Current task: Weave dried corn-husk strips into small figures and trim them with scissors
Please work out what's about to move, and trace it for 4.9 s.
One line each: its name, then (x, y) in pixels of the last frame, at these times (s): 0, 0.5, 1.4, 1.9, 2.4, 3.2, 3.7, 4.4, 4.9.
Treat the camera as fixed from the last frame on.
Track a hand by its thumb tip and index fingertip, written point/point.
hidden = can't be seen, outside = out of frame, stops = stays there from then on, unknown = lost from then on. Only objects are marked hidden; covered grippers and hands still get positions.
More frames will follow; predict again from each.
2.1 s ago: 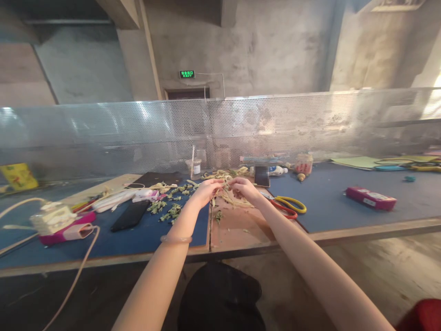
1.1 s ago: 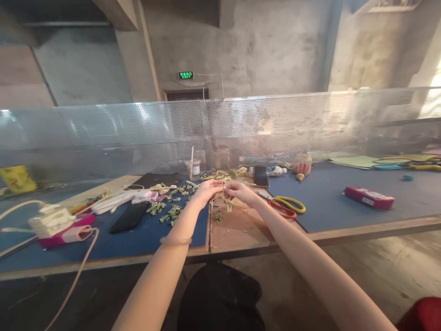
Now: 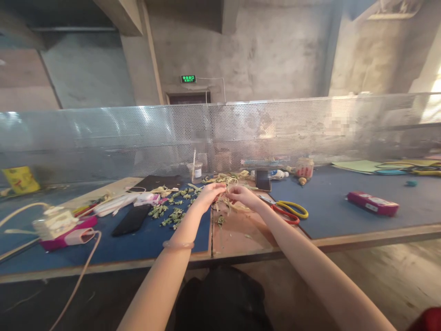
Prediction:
right hand: (227, 196)/(228, 197) (228, 194)/(229, 196) (229, 192)/(230, 194) (230, 195)/(228, 192) (229, 193)/(227, 193) (231, 191)/(230, 193) (228, 193)/(230, 195) (231, 187)/(236, 193) (231, 194)/(230, 194)

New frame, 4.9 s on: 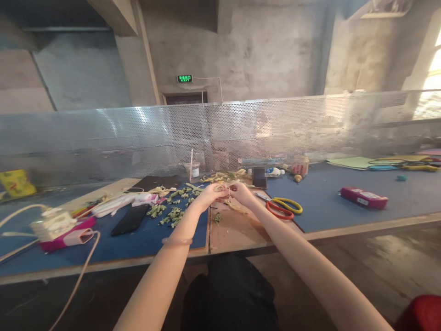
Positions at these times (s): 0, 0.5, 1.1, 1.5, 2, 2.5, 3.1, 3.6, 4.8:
right hand: (227, 192)/(227, 193) (227, 184)/(234, 193) (227, 184)/(229, 189) (227, 186)/(231, 191) (228, 185)/(232, 189) stops

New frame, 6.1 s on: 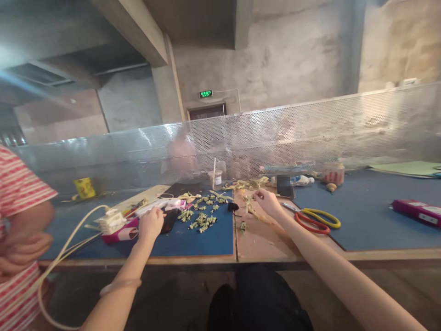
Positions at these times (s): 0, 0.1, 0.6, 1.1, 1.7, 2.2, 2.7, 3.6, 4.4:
partly woven corn-husk strips: (254, 194) (254, 194) (255, 194) (255, 195) (254, 196) (253, 196) (253, 196) (247, 200) (246, 203)
left hand: (160, 213)/(163, 213) (159, 214)/(162, 214) (160, 215)/(164, 217) (157, 213)/(161, 214) (157, 214)/(162, 215) (156, 213)/(161, 215) (157, 210)/(161, 209) (247, 205)/(247, 208) (245, 209)/(248, 212)
right hand: (256, 196)/(256, 199) (256, 196)/(256, 199) (256, 196)/(256, 200) (256, 197)/(255, 201) (256, 198)/(256, 202) (256, 199)/(256, 201) (254, 198)/(254, 201) (249, 200)/(250, 202) (247, 202)/(249, 202)

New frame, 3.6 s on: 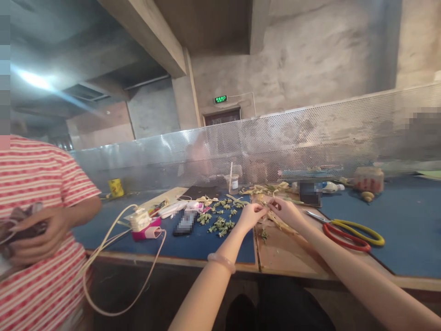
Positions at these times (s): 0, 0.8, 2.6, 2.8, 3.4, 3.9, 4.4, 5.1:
left hand: (268, 211)/(267, 214) (266, 215)/(268, 219) (264, 215)/(267, 211) (265, 215)/(267, 211) (267, 212)/(265, 212) (267, 213)/(263, 211) (261, 206)/(260, 206) (261, 205)/(262, 206)

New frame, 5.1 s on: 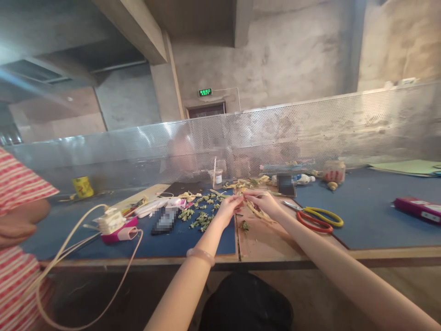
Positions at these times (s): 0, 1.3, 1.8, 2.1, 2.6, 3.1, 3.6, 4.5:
right hand: (247, 197)/(243, 196) (246, 200)/(242, 199) (247, 198)/(244, 197) (247, 196)/(245, 198) (248, 194)/(249, 200) (247, 194)/(247, 201) (247, 196)/(245, 199) (239, 209)/(237, 195)

